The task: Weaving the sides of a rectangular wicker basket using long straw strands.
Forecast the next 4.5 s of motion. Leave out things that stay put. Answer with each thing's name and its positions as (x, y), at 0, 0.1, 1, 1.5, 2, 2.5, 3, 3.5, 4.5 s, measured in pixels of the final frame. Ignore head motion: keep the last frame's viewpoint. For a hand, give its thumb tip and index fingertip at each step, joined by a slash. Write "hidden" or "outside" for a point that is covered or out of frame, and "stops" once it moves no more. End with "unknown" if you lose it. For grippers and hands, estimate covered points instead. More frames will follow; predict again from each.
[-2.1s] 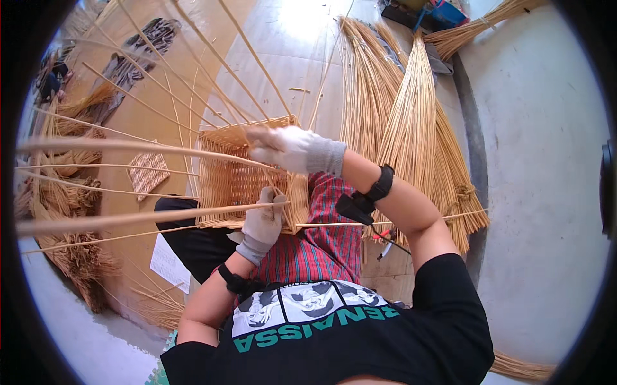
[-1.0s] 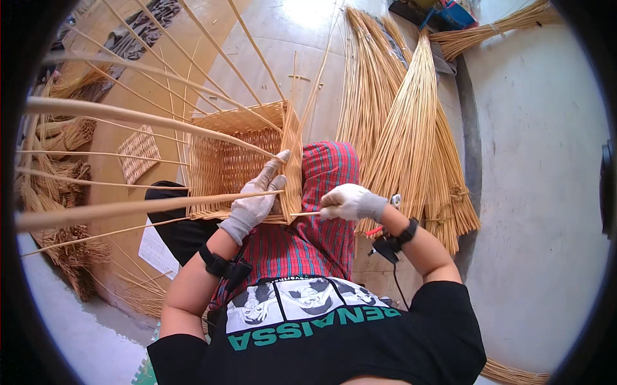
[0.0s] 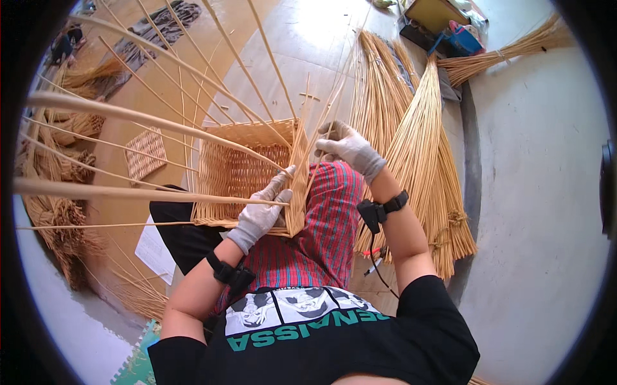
rectangular wicker basket: (251, 176) (250, 177) (248, 177) (249, 195) (248, 185) (249, 182) (243, 192) stops
left hand: (291, 193)/(292, 169) (292, 194)/(292, 170) (300, 180)/(289, 168) (292, 215)/(286, 203) (281, 201)/(283, 185) (277, 189)/(289, 181) (286, 181)/(292, 178) (292, 174)/(288, 150) (291, 177)/(286, 139)
right hand: (315, 140)/(317, 133) (315, 141)/(315, 134) (275, 134)/(289, 124) (284, 162)/(301, 145) (253, 226)/(254, 207) (230, 227)/(232, 217) (280, 162)/(275, 137) (308, 140)/(311, 134) (292, 158)/(293, 152)

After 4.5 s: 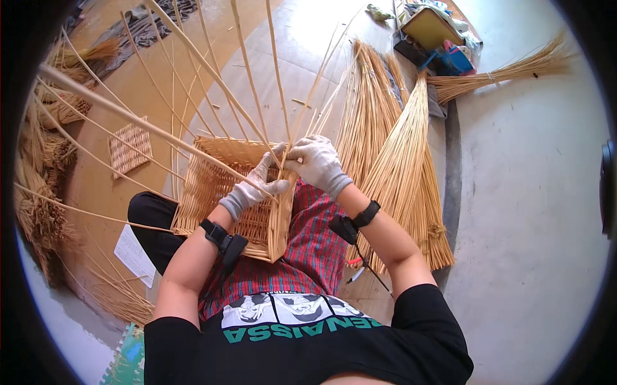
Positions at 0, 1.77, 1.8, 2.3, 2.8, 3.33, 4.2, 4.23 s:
left hand: (287, 185)/(283, 145) (284, 179)/(284, 156) (284, 178)/(284, 156) (283, 178)/(278, 153) (286, 179)/(289, 170) (283, 205)/(285, 189) (271, 183)/(275, 181) (274, 187)/(277, 184)
right hand: (288, 165)/(289, 159) (304, 135)/(302, 129) (304, 137)/(302, 131) (288, 133)/(296, 138) (262, 223)/(284, 213) (260, 252)/(276, 238) (269, 158)/(274, 143) (267, 156)/(270, 142)

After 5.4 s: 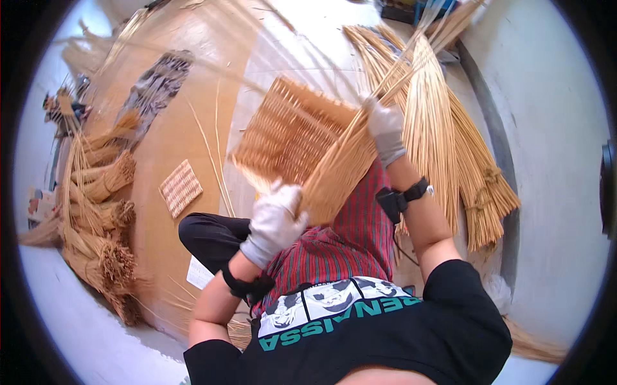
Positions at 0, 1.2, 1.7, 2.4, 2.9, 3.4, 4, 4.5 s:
rectangular wicker basket: (304, 149) (355, 108) (245, 145) (213, 157) (213, 163) (209, 162) (206, 160) (215, 155)
left hand: (305, 212)/(301, 194) (172, 175)/(165, 158) (186, 193)/(143, 167) (247, 203)/(227, 187) (179, 171)/(178, 158) (261, 170)/(266, 157) (265, 189)/(262, 160) (269, 190)/(268, 159)
right hand: (360, 101)/(366, 106) (441, 94)/(429, 95) (306, 140)/(308, 143) (270, 145)/(265, 141) (270, 152)/(265, 151) (273, 148)/(268, 148) (299, 168)/(293, 174) (325, 153)/(322, 161)

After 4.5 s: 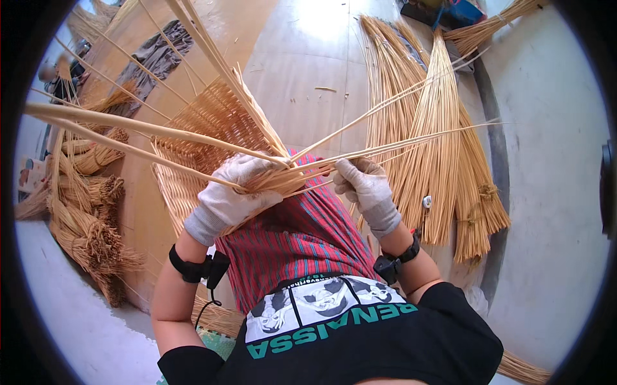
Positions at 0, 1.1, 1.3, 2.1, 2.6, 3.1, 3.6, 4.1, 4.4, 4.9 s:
rectangular wicker basket: (224, 154) (215, 158) (217, 160) (214, 165) (212, 161) (212, 155) (213, 162) (212, 159) (220, 151) (235, 151)
left hand: (281, 198)/(282, 165) (288, 174)/(281, 162) (291, 172)/(283, 161) (282, 174)/(282, 161) (287, 174)/(280, 148) (286, 174)/(279, 144) (278, 188)/(279, 160) (272, 202)/(280, 162) (276, 203)/(283, 168) (279, 217)/(289, 197)
right hand: (342, 163)/(336, 169) (368, 155)/(372, 150) (353, 180)/(361, 177) (282, 141)/(284, 138) (252, 138)/(215, 129) (310, 129)/(314, 128) (367, 251)/(371, 247) (335, 128)/(342, 127) (335, 123)/(338, 122) (284, 168)/(268, 167)

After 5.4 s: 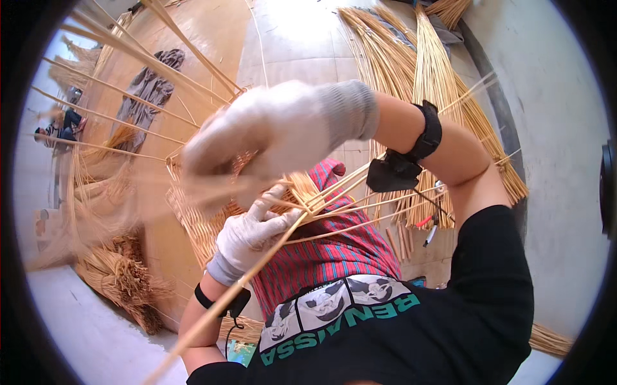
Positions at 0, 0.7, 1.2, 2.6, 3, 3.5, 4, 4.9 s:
left hand: (287, 235)/(294, 215) (282, 232)/(289, 217) (291, 225)/(290, 213) (308, 224)/(294, 214) (309, 228)/(291, 220) (306, 226)/(294, 212) (302, 220)/(292, 210) (277, 182)/(276, 187)
right hand: (238, 212)/(201, 199) (273, 123)/(283, 116) (361, 183)/(355, 167) (261, 163)/(265, 146) (270, 170)/(263, 153) (275, 167)/(273, 143) (284, 194)/(299, 181) (278, 208)/(292, 210)

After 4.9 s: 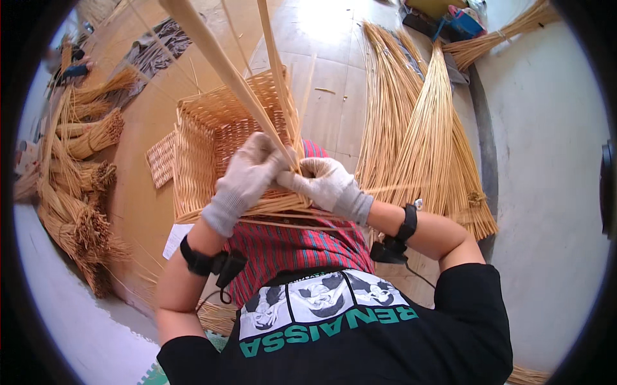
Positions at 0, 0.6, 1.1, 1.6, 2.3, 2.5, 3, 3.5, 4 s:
rectangular wicker basket: (239, 149) (238, 150) (237, 154) (244, 155) (239, 156) (242, 152) (258, 152) (260, 152) (255, 158)
left hand: (288, 151)/(284, 156) (303, 159)/(293, 152) (311, 156)/(298, 146) (312, 151)/(314, 154) (304, 154)/(302, 143) (297, 163)/(295, 145) (290, 171)/(287, 139) (293, 174)/(289, 144) (291, 173)/(283, 138)
right hand: (281, 177)/(290, 185) (303, 82)/(309, 68) (308, 131)/(303, 129) (306, 141)/(312, 137) (336, 158)/(318, 131) (357, 172)/(342, 136) (350, 205)/(358, 195) (305, 135)/(306, 112) (281, 115)/(258, 62)

